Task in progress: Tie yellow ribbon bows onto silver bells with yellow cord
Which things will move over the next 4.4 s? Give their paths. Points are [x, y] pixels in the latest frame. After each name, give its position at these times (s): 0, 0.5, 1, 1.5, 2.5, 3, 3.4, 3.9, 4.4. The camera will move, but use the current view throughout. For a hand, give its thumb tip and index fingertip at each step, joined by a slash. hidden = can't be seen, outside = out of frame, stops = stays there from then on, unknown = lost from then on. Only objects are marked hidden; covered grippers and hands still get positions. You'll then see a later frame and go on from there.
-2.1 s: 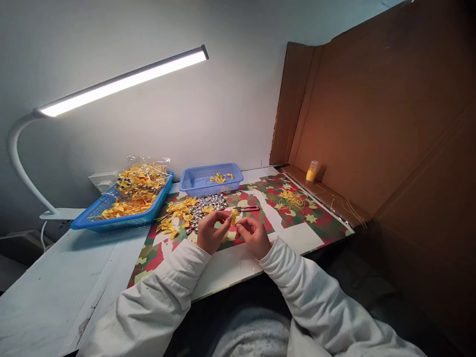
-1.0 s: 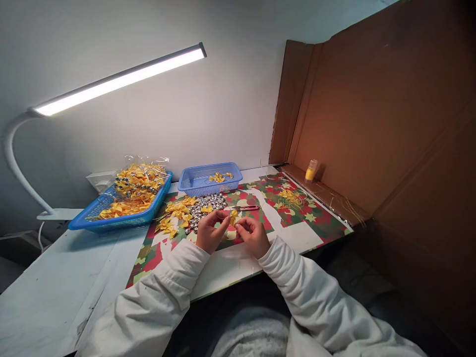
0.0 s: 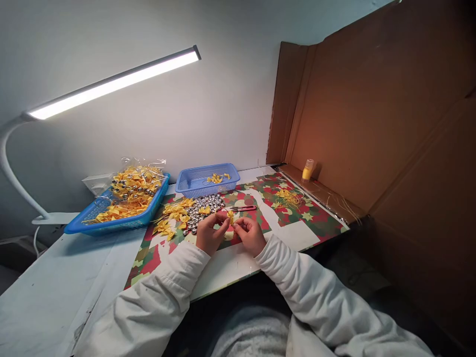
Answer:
left hand: [229, 220]/[228, 223] [228, 217]/[227, 223] [230, 218]/[230, 221] [228, 220]/[228, 224] [229, 224]/[228, 230] [231, 224]/[229, 231] [232, 225]/[230, 232] [230, 224]/[229, 231] [229, 223]/[229, 225]

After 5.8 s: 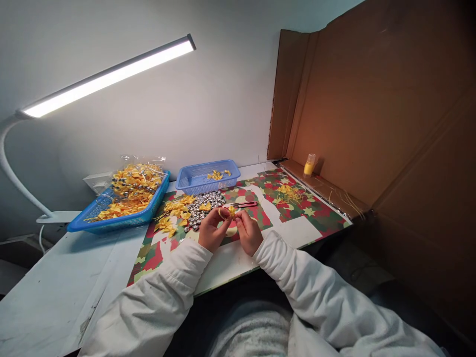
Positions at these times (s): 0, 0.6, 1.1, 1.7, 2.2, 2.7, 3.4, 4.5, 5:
left hand: [234, 217]/[228, 218] [233, 218]/[227, 216] [234, 218]/[228, 217] [236, 219]/[226, 221] [236, 219]/[229, 218] [233, 218]/[229, 218] [232, 218]/[229, 218] [228, 217]/[227, 218] [220, 217]/[227, 216]

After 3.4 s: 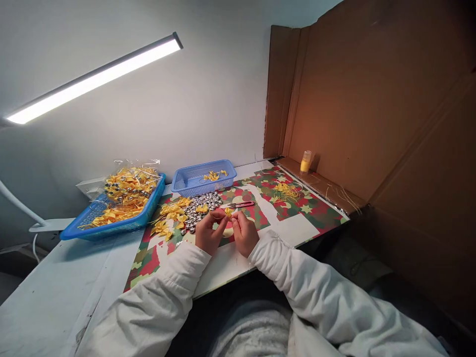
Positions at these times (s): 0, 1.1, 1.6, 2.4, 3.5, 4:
left hand: [228, 218]/[225, 219] [224, 218]/[223, 219] [216, 219]/[223, 217] [223, 216]/[223, 218] stops

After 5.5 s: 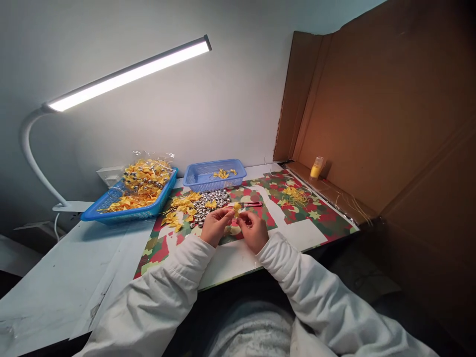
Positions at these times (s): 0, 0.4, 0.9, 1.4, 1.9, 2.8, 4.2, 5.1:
yellow ribbon bow with bell and cord: [237, 208] [238, 209] [235, 209] [234, 214] [234, 215] [236, 217] stops
left hand: [237, 212]/[235, 216] [238, 213]/[235, 219] [234, 215]/[232, 219] [236, 215]/[233, 221] [236, 217]/[230, 223] [237, 221]/[232, 226] [235, 212]/[237, 218] [236, 213]/[236, 215]
right hand: [238, 217]/[236, 220] [242, 215]/[239, 217] [235, 210]/[234, 208] [233, 209]/[232, 215] [231, 206]/[232, 211] [239, 188]/[239, 193] [230, 206]/[231, 208] [232, 207]/[233, 209]

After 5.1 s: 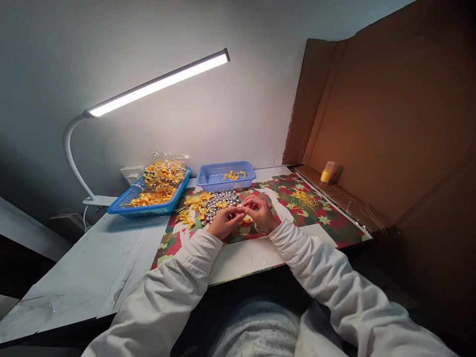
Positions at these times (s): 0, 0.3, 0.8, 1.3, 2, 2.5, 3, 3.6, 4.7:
yellow ribbon bow with bell and cord: [247, 219] [238, 222] [236, 226] [245, 220] [239, 221] [236, 220] [237, 216] stops
left hand: [246, 214]/[246, 215] [239, 205]/[242, 214] [246, 215]/[244, 211] [246, 213]/[245, 217] [242, 209]/[243, 213] [237, 205]/[237, 212] [236, 204]/[236, 214] [232, 200]/[233, 211] [234, 203]/[237, 212]
right hand: [243, 207]/[244, 209] [243, 207]/[244, 210] [243, 210]/[244, 213] [242, 210]/[242, 211] [257, 205]/[256, 204] [254, 207]/[257, 208] unknown

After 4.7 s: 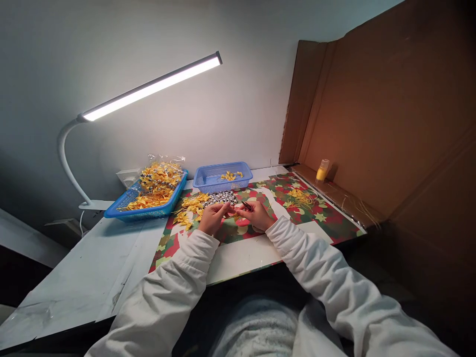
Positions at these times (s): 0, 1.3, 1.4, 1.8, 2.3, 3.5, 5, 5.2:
yellow ribbon bow with bell and cord: [231, 216] [235, 226] stops
left hand: [231, 203]/[235, 212] [231, 203]/[228, 211] [231, 202]/[226, 211] [226, 199]/[225, 207] [229, 200]/[229, 207] [233, 203]/[233, 209] stops
right hand: [234, 211]/[238, 214] [234, 216]/[241, 218] [235, 215]/[240, 218] [234, 218]/[239, 221] [242, 204]/[242, 211] [235, 211]/[244, 219] stops

